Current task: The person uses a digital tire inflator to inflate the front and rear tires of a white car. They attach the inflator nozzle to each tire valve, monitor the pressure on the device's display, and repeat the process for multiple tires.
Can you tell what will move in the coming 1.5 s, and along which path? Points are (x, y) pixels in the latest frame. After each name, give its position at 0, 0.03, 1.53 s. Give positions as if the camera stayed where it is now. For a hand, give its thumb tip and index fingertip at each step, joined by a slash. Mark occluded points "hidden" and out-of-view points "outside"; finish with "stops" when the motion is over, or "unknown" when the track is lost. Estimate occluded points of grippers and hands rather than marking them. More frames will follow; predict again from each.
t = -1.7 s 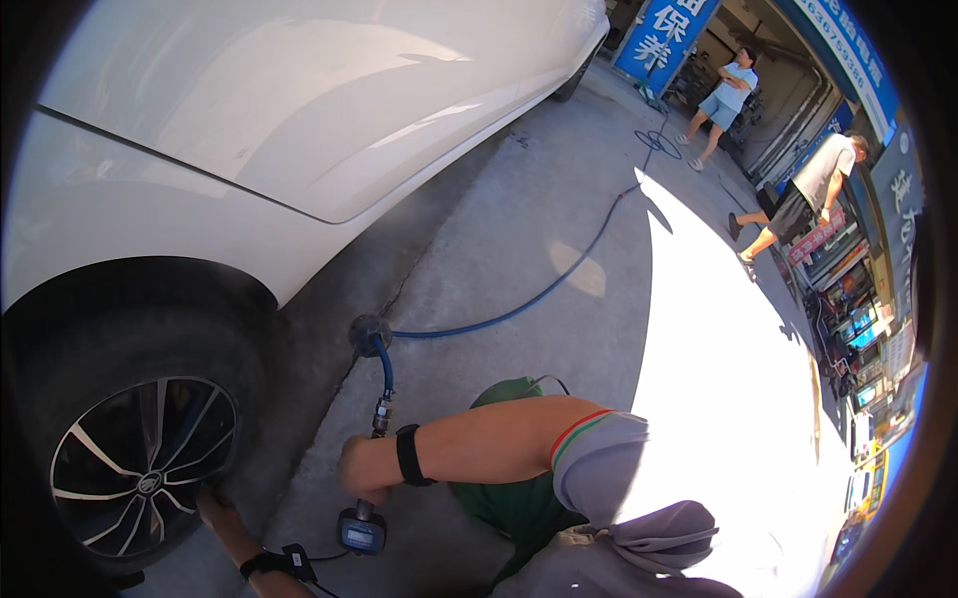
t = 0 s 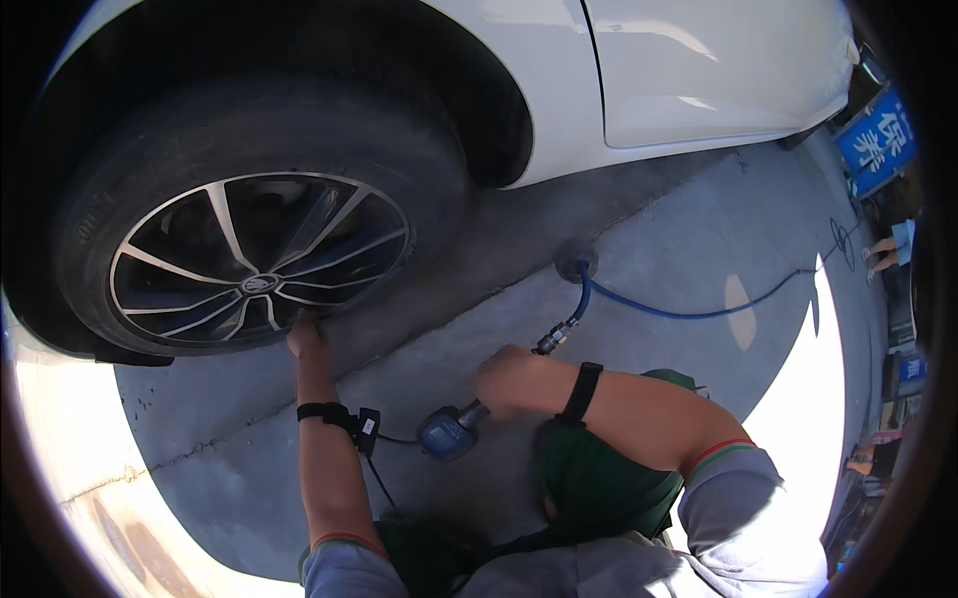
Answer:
digital tire inflator with blue hose: (454, 428) (454, 428) (428, 484)
left hand: (307, 308)/(311, 316) (310, 307)/(313, 318) (316, 375)/(330, 376)
right hand: (502, 408)/(498, 401) (503, 408)/(499, 401) (496, 494)/(491, 481)

